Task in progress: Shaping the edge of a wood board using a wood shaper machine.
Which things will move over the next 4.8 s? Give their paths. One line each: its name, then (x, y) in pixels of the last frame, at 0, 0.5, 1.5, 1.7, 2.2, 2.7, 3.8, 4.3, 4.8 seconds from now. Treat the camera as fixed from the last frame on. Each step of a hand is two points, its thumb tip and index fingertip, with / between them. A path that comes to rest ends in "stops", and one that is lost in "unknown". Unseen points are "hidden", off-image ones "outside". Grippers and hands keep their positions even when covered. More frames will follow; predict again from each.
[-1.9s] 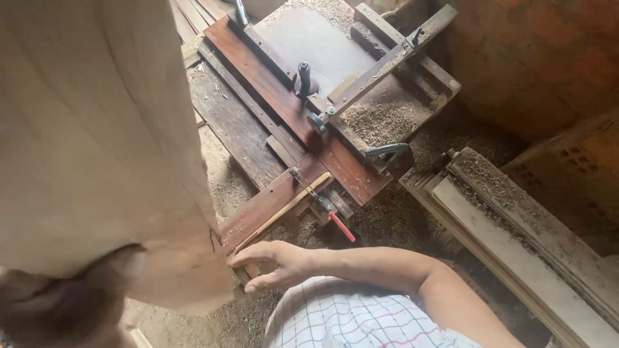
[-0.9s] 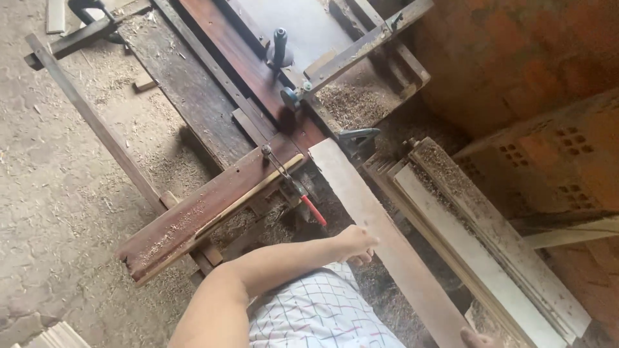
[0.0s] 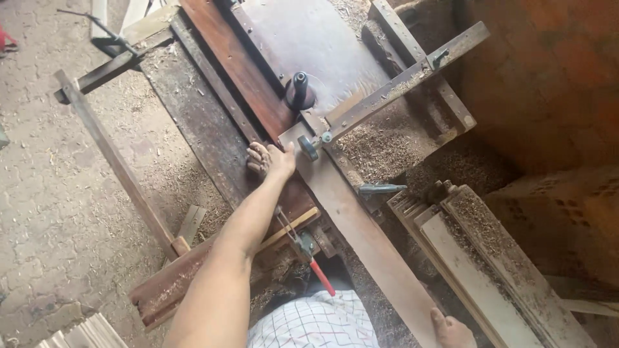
pale wooden board: (368, 242) (360, 233) (331, 182) (327, 175) (343, 215) (341, 205) (286, 159) (279, 141) (272, 131)
left hand: (291, 144)/(267, 145) (295, 130)/(269, 136) (267, 90)/(244, 98) (263, 83)/(241, 90) (276, 115)/(251, 126) (298, 139)/(275, 149) (236, 88)/(222, 99) (224, 88)/(215, 100) (215, 71)/(208, 85)
right hand: (433, 307)/(439, 323) (427, 307)/(438, 328) (404, 260)/(418, 284) (396, 249)/(408, 275) (388, 254)/(396, 273) (445, 342)/outside (396, 282)/(406, 312) (380, 257)/(381, 280) (360, 235)/(362, 257)

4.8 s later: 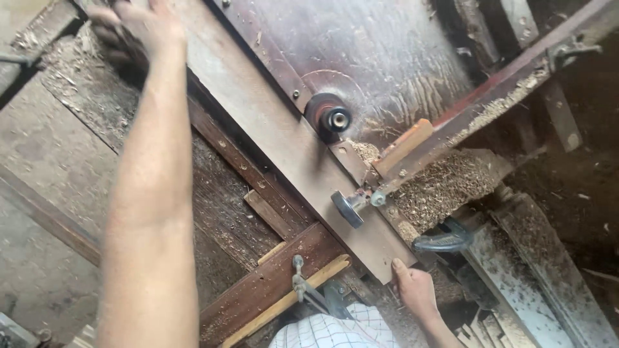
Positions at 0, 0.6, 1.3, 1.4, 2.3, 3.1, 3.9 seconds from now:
pale wooden board: (276, 126) (279, 126) (270, 107) (268, 100) (251, 92) (222, 48) outside
left hand: (157, 8)/(148, 33) (296, 152)/(276, 162) (251, 92)/(239, 105) (248, 89)/(237, 101) (289, 135)/(265, 147) (230, 60)/(218, 76) (276, 158)/(251, 141)
right hand: (394, 262)/(394, 286) (380, 267)/(377, 284) (351, 226)/(350, 247) (348, 224)/(348, 246) (304, 238)/(302, 217) (260, 174)/(261, 149) (301, 269)/(298, 256)

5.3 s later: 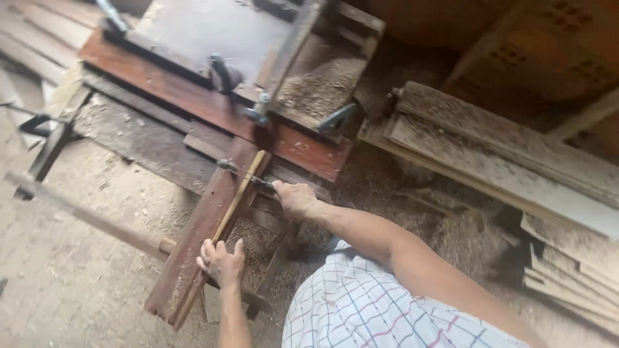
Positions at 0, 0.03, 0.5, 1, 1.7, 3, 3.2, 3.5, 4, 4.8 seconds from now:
pale wooden board with reddish grain: (513, 140) (513, 140) (513, 140) (513, 140) (497, 144) (382, 125) (324, 174) (306, 193) (243, 237) (220, 303)
reddish wooden sliding jig: (205, 232) (207, 235) (231, 234) (220, 244) stops
red-handled toggle clamp: (259, 184) (262, 186) (285, 198) stops
left hand: (243, 243)/(224, 244) (242, 246)/(224, 246) (258, 261)/(236, 267) (301, 312)/(288, 314) (323, 250)/(315, 261) (346, 269)/(342, 269) (323, 286)/(316, 287) (299, 325)/(293, 322) (260, 316)/(261, 311) (199, 343)/outside
right hand: (277, 195)/(280, 189) (280, 199)/(285, 194) (322, 210)/(321, 206) (464, 156)/(479, 133) (477, 146)/(483, 148) (348, 249)/(348, 231) (342, 202)/(342, 180) (317, 187)/(304, 196) (263, 250)/(260, 263) (307, 182)/(296, 169)

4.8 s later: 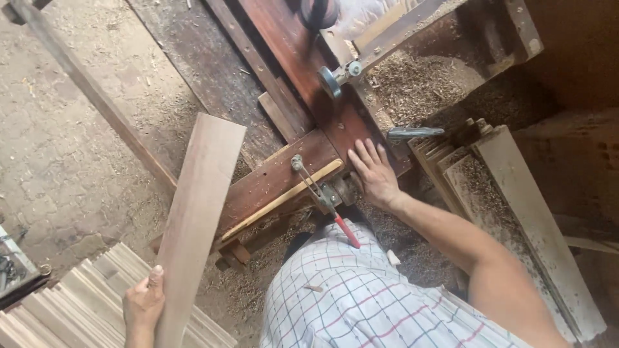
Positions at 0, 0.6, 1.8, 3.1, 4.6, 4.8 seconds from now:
pale wooden board with reddish grain: (193, 232) (215, 206) (223, 204) (210, 204) (235, 108) (237, 105)
reddish wooden sliding jig: (263, 191) (263, 191) (263, 191) (237, 214) (264, 109) (263, 105)
red-handled toggle clamp: (325, 200) (331, 196) (329, 195) (328, 182) (314, 132) (313, 129)
left hand: (158, 266)/(159, 282) (215, 184)/(197, 201) (301, 194)/(285, 172) (283, 194)/(274, 165) (271, 144)/(263, 114) (271, 142)/(262, 113)
right hand: (353, 173)/(351, 151) (354, 243)/(353, 214) (326, 150)/(326, 136) (313, 145)/(312, 113) (302, 91)/(302, 57) (301, 88)/(302, 55)

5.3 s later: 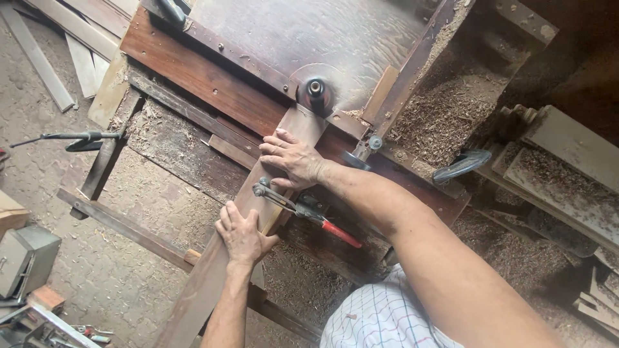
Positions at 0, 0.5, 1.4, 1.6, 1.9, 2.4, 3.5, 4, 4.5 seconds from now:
pale wooden board with reddish grain: (230, 242) (229, 245) (227, 233) (222, 232) (202, 237) (192, 250) outside outside (489, 271)
reddish wooden sliding jig: (251, 237) (251, 240) (249, 234) (246, 230) (234, 234) (227, 236) (358, 284) stops
red-handled toggle clamp: (308, 211) (306, 212) (298, 204) (294, 198) (275, 187) (278, 195) (416, 293) stops
left hand: (278, 237)/(255, 217) (275, 235)/(253, 216) (269, 230)/(247, 209) (264, 223)/(242, 202) (257, 217)/(234, 192) (254, 213)/(225, 195) outside outside (481, 277)/(491, 287)
right hand: (276, 183)/(264, 158) (275, 183)/(262, 156) (267, 176)/(255, 149) (263, 171)/(250, 144) (278, 194)/(281, 177) (306, 214)/(301, 206) outside outside (591, 323)/(593, 328)

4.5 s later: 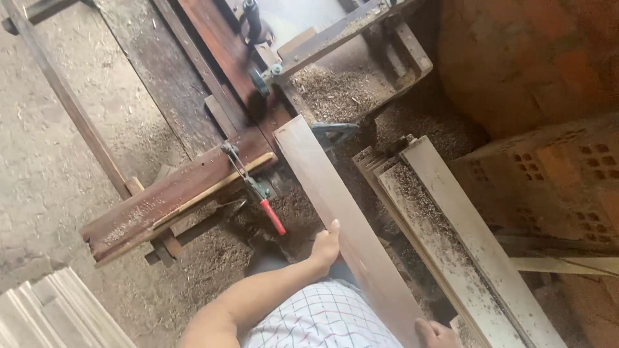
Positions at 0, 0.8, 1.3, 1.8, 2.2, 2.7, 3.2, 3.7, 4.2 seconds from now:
pale wooden board with reddish grain: (353, 237) (349, 220) (326, 196) (322, 196) (324, 184) (320, 177) (309, 157) (284, 121) (288, 135)
left hand: (335, 218)/(343, 238) (333, 216)/(329, 229) (254, 101)/(240, 110) (255, 85)/(237, 100) (253, 73)/(237, 88) (249, 66)/(233, 74) (237, 50)/(224, 59) (217, 26)/(209, 35) (219, 41)/(199, 50)
right hand: (418, 318)/(422, 330) (397, 269)/(399, 276) (386, 261)/(390, 273) (389, 274)/(395, 297) (391, 263)/(399, 288) (388, 254)/(394, 279) (377, 232)/(386, 257) (358, 201)/(367, 228) (355, 190)/(360, 212)

